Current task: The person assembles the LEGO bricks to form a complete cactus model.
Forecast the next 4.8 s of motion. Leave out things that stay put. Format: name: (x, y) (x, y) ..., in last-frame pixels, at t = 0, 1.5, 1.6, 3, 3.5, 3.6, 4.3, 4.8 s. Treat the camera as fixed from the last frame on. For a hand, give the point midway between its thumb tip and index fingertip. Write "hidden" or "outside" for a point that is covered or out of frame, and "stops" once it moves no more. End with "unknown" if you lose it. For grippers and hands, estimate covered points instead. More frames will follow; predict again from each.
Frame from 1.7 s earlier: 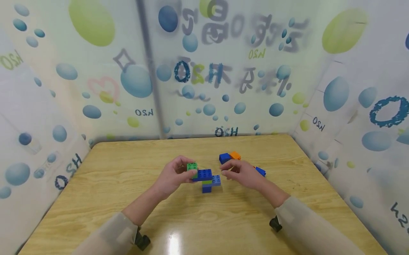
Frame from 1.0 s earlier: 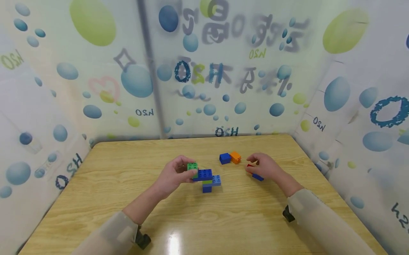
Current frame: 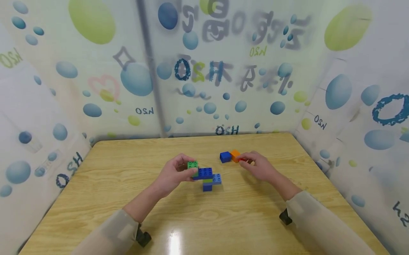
flat red LEGO brick: (243, 160) (221, 174) stops
right hand: (235, 162) (216, 175) (216, 175) (215, 178) (215, 178) (215, 177) (225, 175) (248, 167)

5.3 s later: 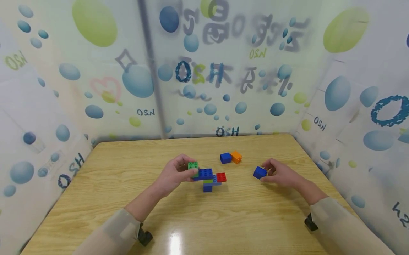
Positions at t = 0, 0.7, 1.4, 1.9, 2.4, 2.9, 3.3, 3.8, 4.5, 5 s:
square blue LEGO brick: (259, 173) (260, 172) (245, 169) (236, 171) (229, 173) stops
right hand: (258, 173) (256, 173) (239, 169) (231, 170) (225, 172) (221, 172) (220, 172) (220, 169) (219, 169) (227, 163)

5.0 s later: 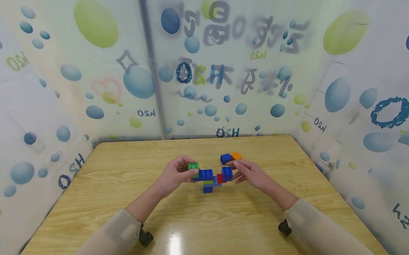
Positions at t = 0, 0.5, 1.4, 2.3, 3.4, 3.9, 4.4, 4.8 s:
orange LEGO brick: (236, 157) (236, 157) (237, 157) (237, 157) (242, 151) (230, 151) (217, 159) (211, 166)
right hand: (227, 164) (238, 158) (233, 157) (233, 160) (240, 152) (227, 149) (214, 158) (206, 165)

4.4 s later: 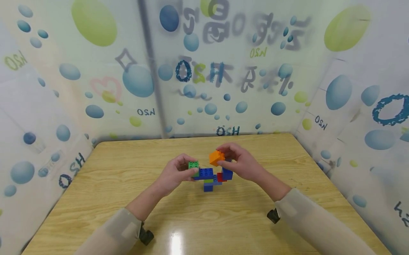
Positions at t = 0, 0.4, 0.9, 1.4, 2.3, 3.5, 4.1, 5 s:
orange LEGO brick: (217, 158) (211, 165) (209, 167) stops
right hand: (214, 156) (206, 164) (204, 163) (203, 165) (203, 165) (221, 153) (227, 154) (227, 158)

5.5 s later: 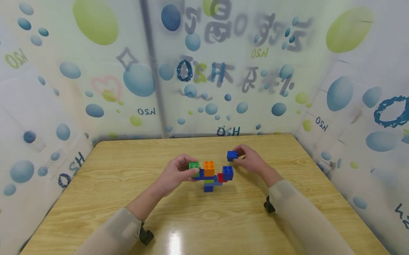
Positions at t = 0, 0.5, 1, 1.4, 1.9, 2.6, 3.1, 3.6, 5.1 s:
square blue LEGO brick: (233, 156) (235, 152) (227, 151) (218, 155) (210, 160) stops
right hand: (230, 156) (229, 151) (222, 150) (212, 153) (204, 157) (203, 157) (203, 157) (203, 157) (225, 173)

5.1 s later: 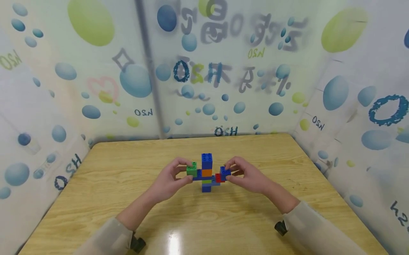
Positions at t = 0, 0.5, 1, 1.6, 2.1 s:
LEGO cactus assembly of blue and green bricks: (206, 178) (206, 175) (206, 170) (207, 168) (208, 167)
flat red LEGO brick: (219, 178) (218, 175) (218, 173) (219, 172) (220, 170)
square blue LEGO brick: (225, 174) (225, 170) (224, 166) stops
orange LEGO brick: (207, 173) (207, 168) (207, 160) (207, 157) (207, 157)
square blue LEGO brick: (207, 161) (207, 156) (207, 148) stops
left hand: (189, 172) (189, 168) (191, 162) (193, 160) (193, 159)
right hand: (223, 173) (222, 173) (219, 169) (219, 166) (219, 165)

